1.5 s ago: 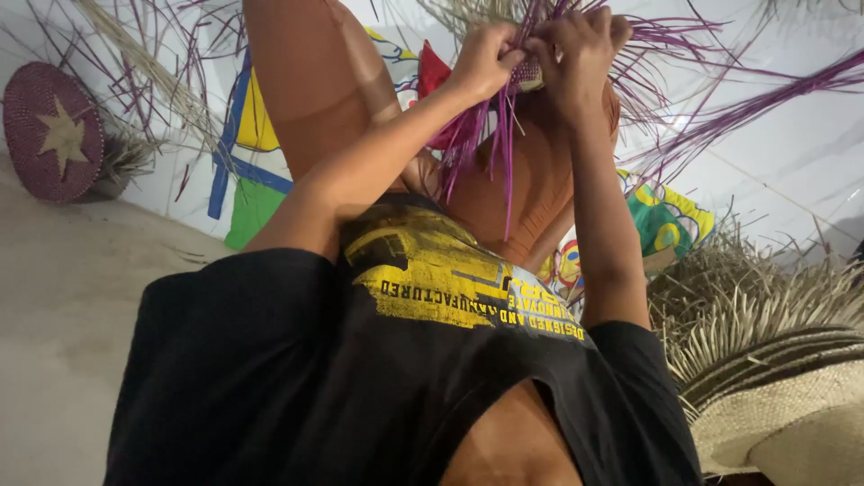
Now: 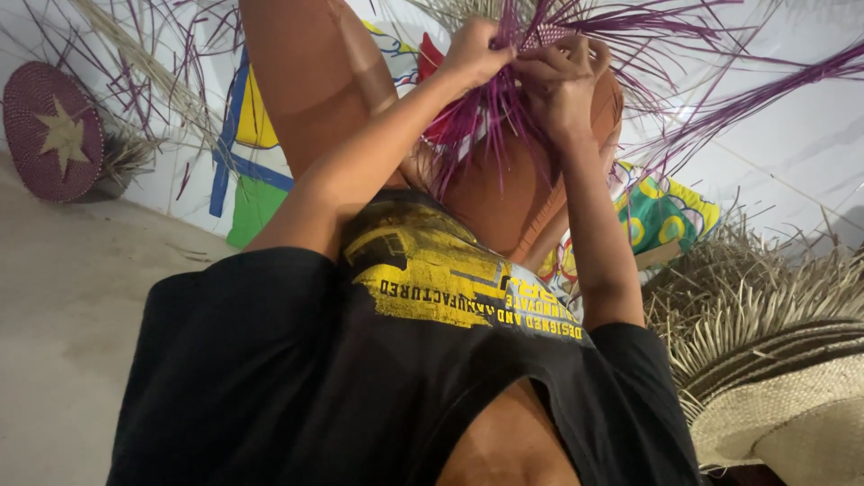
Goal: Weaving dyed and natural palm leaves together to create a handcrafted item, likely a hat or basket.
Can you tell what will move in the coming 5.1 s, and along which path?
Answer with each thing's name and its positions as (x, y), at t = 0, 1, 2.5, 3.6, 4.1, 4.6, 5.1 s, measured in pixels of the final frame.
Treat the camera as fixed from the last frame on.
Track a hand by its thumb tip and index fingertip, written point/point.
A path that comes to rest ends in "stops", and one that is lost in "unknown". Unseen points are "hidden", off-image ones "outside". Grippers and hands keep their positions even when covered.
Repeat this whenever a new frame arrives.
partly woven purple and natural palm hat: (537, 46) (542, 43) (541, 52) (528, 67) stops
left hand: (511, 53)/(499, 55) (523, 53)/(517, 65) (496, 62)/(498, 53) (502, 53)/(503, 57) (498, 55)/(504, 60) (510, 56)/(508, 60) (504, 54)/(501, 62)
right hand: (514, 68)/(510, 61) (525, 84)/(518, 87) (535, 63)/(531, 94) (508, 57)/(524, 50) (518, 63)/(513, 56) (514, 75)/(512, 66) (519, 51)/(523, 42)

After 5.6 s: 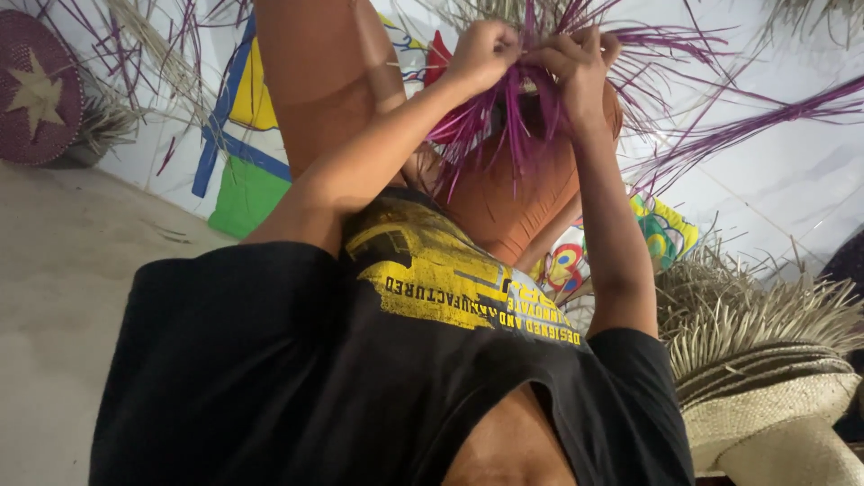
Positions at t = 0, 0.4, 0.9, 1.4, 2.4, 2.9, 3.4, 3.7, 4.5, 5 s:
partly woven purple and natural palm hat: (529, 70) (533, 69) (530, 71) (533, 73) (540, 62) (534, 66) (537, 68) (544, 53) (534, 69) (545, 62)
left hand: (518, 52)/(519, 54) (518, 49)/(516, 48) (517, 56)/(515, 55) (522, 61)/(522, 55) (522, 62)/(508, 65) (522, 62)/(522, 55) (521, 58)/(526, 49) (527, 59)/(517, 65) (531, 54)/(524, 25) (508, 55)/(512, 53)
right hand: (522, 68)/(521, 62) (524, 51)/(541, 47) (527, 46)/(542, 46) (534, 46)/(547, 36) (535, 63)/(534, 69) (534, 53)/(541, 50) (544, 44)/(555, 42) (530, 97)/(524, 91) (538, 57)/(535, 42) (450, 85)/(448, 73)

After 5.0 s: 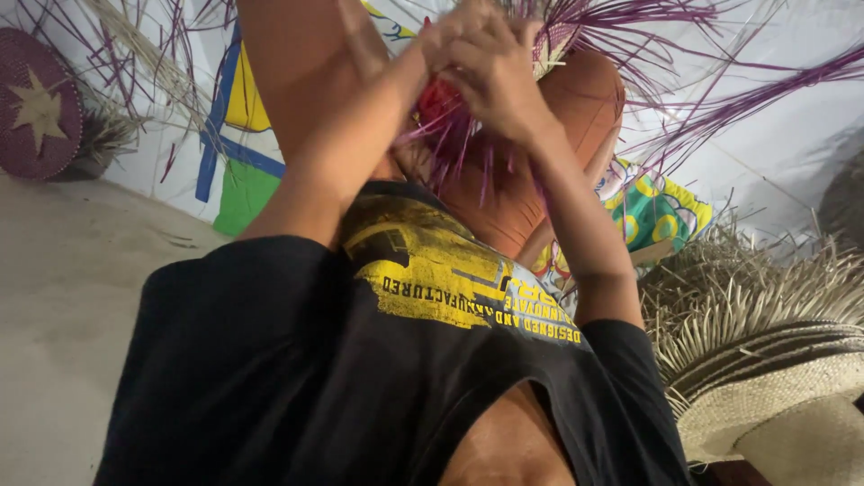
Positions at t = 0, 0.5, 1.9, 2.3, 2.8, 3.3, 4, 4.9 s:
partly woven purple and natural palm hat: (539, 49) (517, 58) stops
right hand: (440, 77)/(437, 64) (533, 36)/(530, 4) (523, 30)/(527, 29) (522, 32)/(530, 9) (520, 58)/(516, 42) (520, 54)/(520, 44) (539, 32)/(536, 30) (521, 49)/(533, 41)

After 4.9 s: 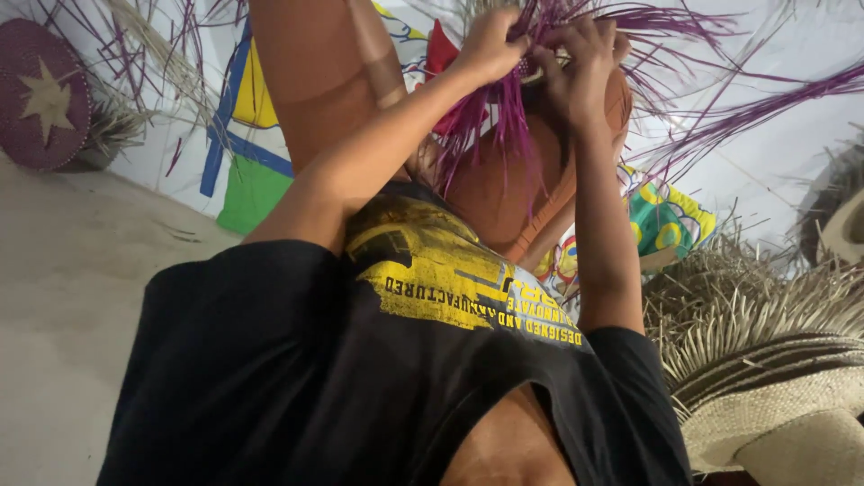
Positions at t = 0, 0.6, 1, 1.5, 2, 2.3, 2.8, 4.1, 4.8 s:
partly woven purple and natural palm hat: (533, 59) (537, 51) (548, 37) (550, 39) (539, 53) (537, 53) (553, 44) (529, 61) (533, 60)
left hand: (523, 43)/(524, 29) (529, 43)/(532, 32) (533, 39)/(515, 43) (545, 42)/(507, 51) (531, 44)/(526, 33) (532, 44)/(521, 25) (524, 37)/(514, 43) (508, 37)/(504, 34) (527, 29)/(523, 14)
right hand: (533, 52)/(545, 44) (538, 39)/(546, 21) (540, 69)/(541, 51) (548, 90)/(534, 75) (545, 38)/(540, 27) (538, 50)/(531, 33) (473, 79)/(474, 69) (520, 39)/(536, 37) (537, 22)/(554, 26)

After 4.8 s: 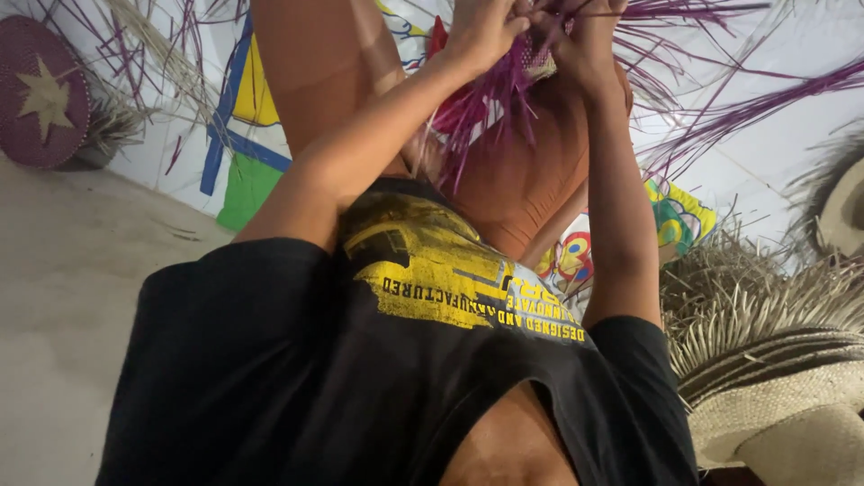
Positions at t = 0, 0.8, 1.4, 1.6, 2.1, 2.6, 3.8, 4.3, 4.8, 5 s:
partly woven purple and natural palm hat: (533, 55) (531, 57) (531, 55) (532, 51) (533, 50) (535, 51) (566, 28) (599, 35) stops
left hand: (527, 24)/(523, 9) (522, 30)/(518, 31) (524, 35)/(518, 34) (521, 31)/(523, 23) (523, 31)/(528, 16) (528, 34)/(537, 3) (549, 21)/(538, 24) unknown
right hand: (537, 17)/(554, 21) (536, 39)/(533, 28) (538, 30)/(544, 21) (541, 34)/(552, 33) (536, 39)/(548, 28) (536, 37)/(551, 30) (555, 54)/(556, 43) (516, 52)/(614, 48) (538, 75)/(573, 79) (531, 81)/(538, 84)

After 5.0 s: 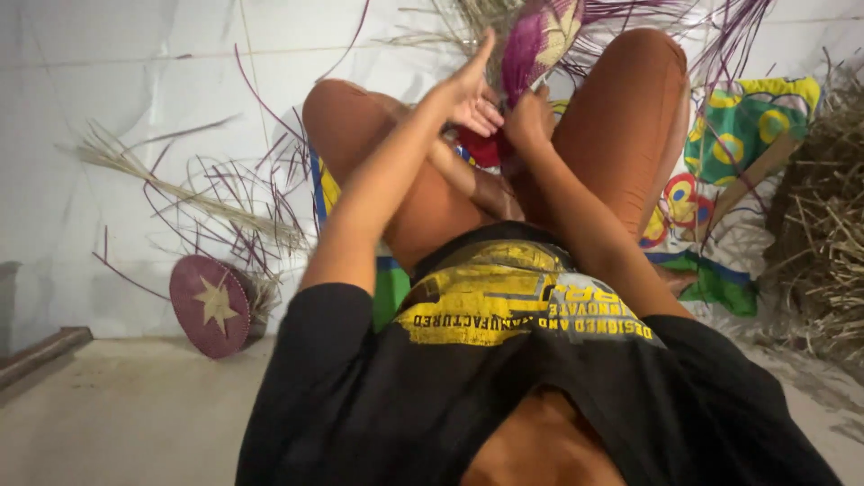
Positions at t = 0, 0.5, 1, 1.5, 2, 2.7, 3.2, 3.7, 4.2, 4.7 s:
partly woven purple and natural palm hat: (541, 40) (542, 40) (550, 35) (524, 57) (506, 52) (514, 60) (506, 49) (488, 69) stops
left hand: (488, 28)/(504, 103) (454, 22)/(446, 13) (522, 19)/(524, 28) (491, 53)/(492, 60) (476, 59)/(481, 61) (502, 82)/(494, 83) (486, 55)/(483, 55) (482, 55)/(478, 52) (481, 60)/(469, 52) (486, 42)/(472, 68)
right hand: (513, 111)/(522, 108) (520, 111)/(525, 106) (515, 97)/(532, 96) (545, 158)/(553, 131) (520, 118)/(522, 117) (565, 31)/(564, 7) (570, 50)/(567, 24) (487, 49)/(477, 45) (485, 56)/(476, 50) (470, 80)/(458, 73)

